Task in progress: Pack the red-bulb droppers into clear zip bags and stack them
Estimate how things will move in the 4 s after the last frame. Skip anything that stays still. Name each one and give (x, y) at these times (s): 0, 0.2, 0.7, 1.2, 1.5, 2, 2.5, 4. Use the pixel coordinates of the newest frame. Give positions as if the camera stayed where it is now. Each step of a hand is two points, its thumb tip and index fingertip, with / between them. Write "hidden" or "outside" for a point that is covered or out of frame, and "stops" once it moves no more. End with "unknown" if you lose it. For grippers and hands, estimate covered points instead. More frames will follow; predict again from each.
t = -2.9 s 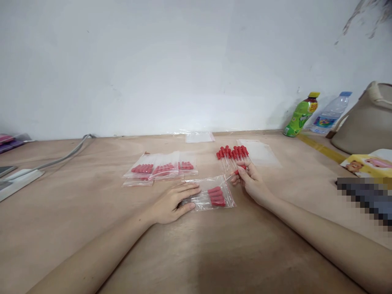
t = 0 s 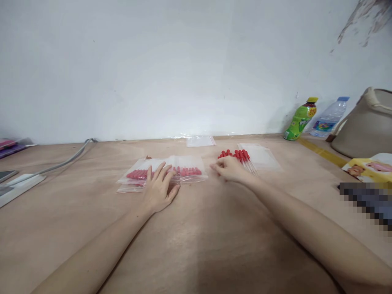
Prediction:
clear zip bag: hidden hidden (261, 141) (215, 214) (210, 201) (210, 201) (211, 201) (208, 199)
red-bulb dropper: hidden hidden hidden hidden hidden hidden (231, 153) (225, 199)
left hand: (177, 185)/(178, 173) (179, 185)/(180, 172) (179, 185)/(181, 172) (204, 214)/(206, 197) (191, 205)/(205, 201) (198, 213)/(208, 203) (197, 213)/(208, 203) (199, 213)/(209, 197)
right hand: (211, 166)/(217, 172) (249, 150)/(250, 152) (264, 143)/(266, 144) (221, 170)/(225, 178) (230, 163)/(234, 166) (228, 162)/(228, 163) (232, 160)/(234, 154) (227, 205)/(226, 203)

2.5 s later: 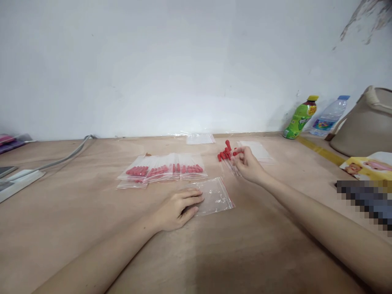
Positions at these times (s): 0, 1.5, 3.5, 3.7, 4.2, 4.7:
red-bulb dropper: (230, 151) (223, 196) (217, 202) (217, 202) (217, 202) hidden
red-bulb dropper: hidden hidden (237, 169) (235, 176) (218, 199) hidden
left hand: (196, 209)/(207, 199) (198, 209)/(208, 193) (197, 211)/(207, 197) (197, 212)/(208, 196) (197, 212)/(206, 190) (198, 211)/(201, 198)
right hand: (231, 158)/(233, 152) (226, 202)/(224, 199) (234, 166)/(238, 152) (233, 175)/(240, 167) (229, 197)/(228, 197) (225, 177)/(225, 178)

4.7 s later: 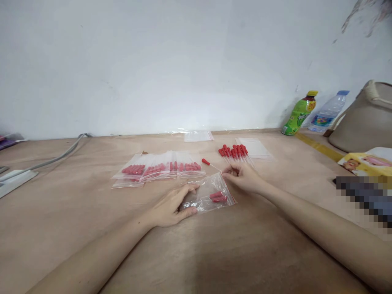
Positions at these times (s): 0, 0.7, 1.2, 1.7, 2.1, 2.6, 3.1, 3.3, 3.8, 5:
red-bulb dropper: (211, 165) (236, 151) (237, 174) (224, 185) (214, 194) hidden hidden hidden hidden hidden
red-bulb dropper: hidden hidden hidden hidden hidden hidden hidden (234, 146) (232, 174) hidden
left hand: (196, 210)/(199, 196) (194, 211)/(201, 190) (195, 210)/(202, 187) (194, 210)/(201, 188) (195, 210)/(203, 188) (194, 211)/(205, 193) (195, 211)/(205, 193) (195, 211)/(205, 193) (195, 212)/(204, 189) (195, 212)/(203, 189)
right hand: (223, 175)/(223, 176) (231, 151)/(235, 144) (238, 169)/(241, 166) (231, 185)/(226, 182) (223, 191)/(221, 192) (231, 159)/(231, 160) (225, 145)/(228, 145) (231, 137)/(232, 139) (239, 164)/(242, 166) (232, 148)/(233, 150)

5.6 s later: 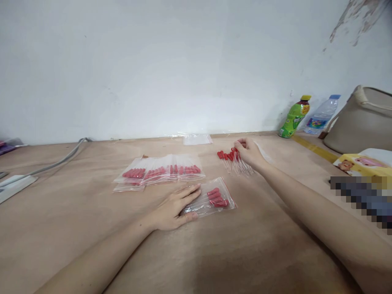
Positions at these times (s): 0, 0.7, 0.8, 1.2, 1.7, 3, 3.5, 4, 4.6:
clear zip bag: (209, 198) (208, 197) (208, 197) (208, 197) (207, 197) (232, 183) (199, 166) stops
red-bulb dropper: (235, 155) (220, 181) (220, 183) (210, 186) hidden hidden hidden hidden hidden
right hand: (234, 142)/(235, 144) (227, 179)/(230, 178) (226, 183)/(228, 181) (216, 185)/(217, 184) (218, 188)/(218, 189) (238, 165)/(234, 168) (209, 165)/(207, 166) (250, 154)/(254, 154) (222, 167)/(226, 169)

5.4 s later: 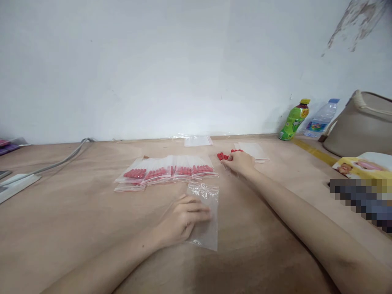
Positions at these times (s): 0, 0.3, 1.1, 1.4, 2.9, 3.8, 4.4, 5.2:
clear zip bag: (203, 216) (205, 219) (205, 209) (204, 208) (209, 202) stops
red-bulb dropper: hidden hidden (235, 177) (231, 180) (216, 204) (211, 208) stops
red-bulb dropper: hidden hidden hidden hidden hidden hidden (246, 165) (241, 180)
left hand: (202, 217)/(216, 217) (204, 227)/(214, 208) (198, 226)/(220, 219) (200, 222)/(217, 212) (199, 217)/(209, 200) (200, 216)/(203, 206) (199, 217)/(205, 204) (199, 218)/(206, 196)
right hand: (223, 161)/(229, 165) (222, 160)/(226, 164) (229, 180)/(236, 164) (230, 179)/(232, 174) (223, 206)/(228, 200) (229, 167)/(229, 163) (241, 164)/(244, 148) (243, 176)/(242, 172)

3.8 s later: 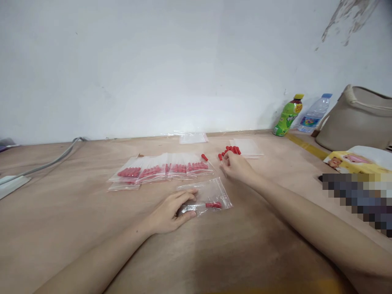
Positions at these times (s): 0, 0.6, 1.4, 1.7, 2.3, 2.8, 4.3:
red-bulb dropper: (208, 161) (208, 161) (208, 161) (208, 161) (208, 161) (207, 160) (226, 191)
red-bulb dropper: hidden (238, 161) (233, 176) (221, 186) (205, 199) stops
left hand: (194, 213)/(198, 203) (194, 214)/(200, 201) (193, 214)/(200, 193) (194, 214)/(201, 192) (194, 214)/(200, 193) (194, 214)/(202, 197) (196, 209)/(200, 188)
right hand: (224, 164)/(224, 160) (235, 160)/(238, 144) (237, 173)/(236, 169) (228, 188)/(221, 184) (219, 194)/(217, 195) (204, 159)/(208, 163) (235, 189)/(234, 188)

